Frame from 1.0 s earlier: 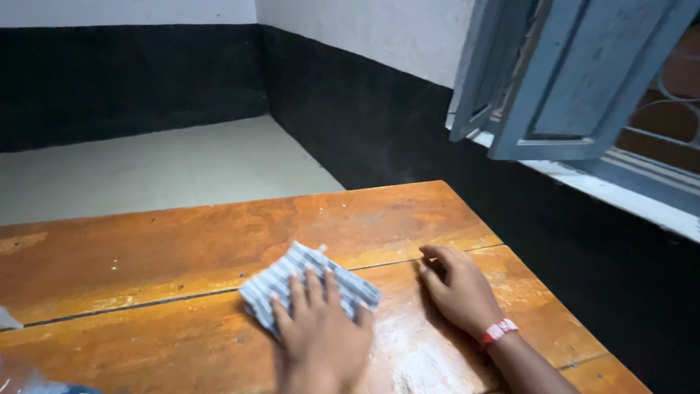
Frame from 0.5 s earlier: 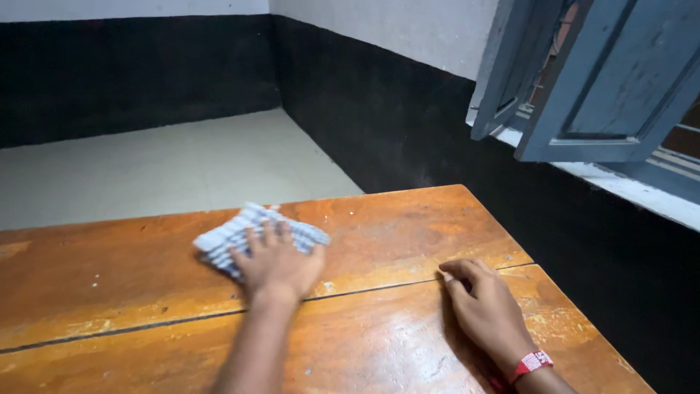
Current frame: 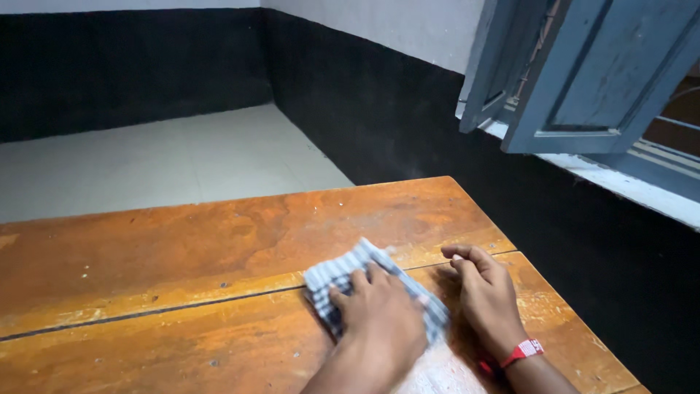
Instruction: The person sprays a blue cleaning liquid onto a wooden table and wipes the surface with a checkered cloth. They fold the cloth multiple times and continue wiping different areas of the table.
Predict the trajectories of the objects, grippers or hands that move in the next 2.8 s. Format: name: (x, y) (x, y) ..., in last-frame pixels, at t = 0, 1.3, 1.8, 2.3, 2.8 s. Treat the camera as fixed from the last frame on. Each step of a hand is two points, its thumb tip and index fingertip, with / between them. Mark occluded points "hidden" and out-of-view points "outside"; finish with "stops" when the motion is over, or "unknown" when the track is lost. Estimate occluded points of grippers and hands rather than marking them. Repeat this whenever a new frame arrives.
blue and white checkered cloth: (370, 295) (230, 249) (338, 268) (333, 221) (358, 340)
left hand: (422, 303)/(383, 276) (273, 250)/(239, 226) (395, 282)/(353, 243) (370, 215)/(336, 191) (415, 367)/(380, 301)

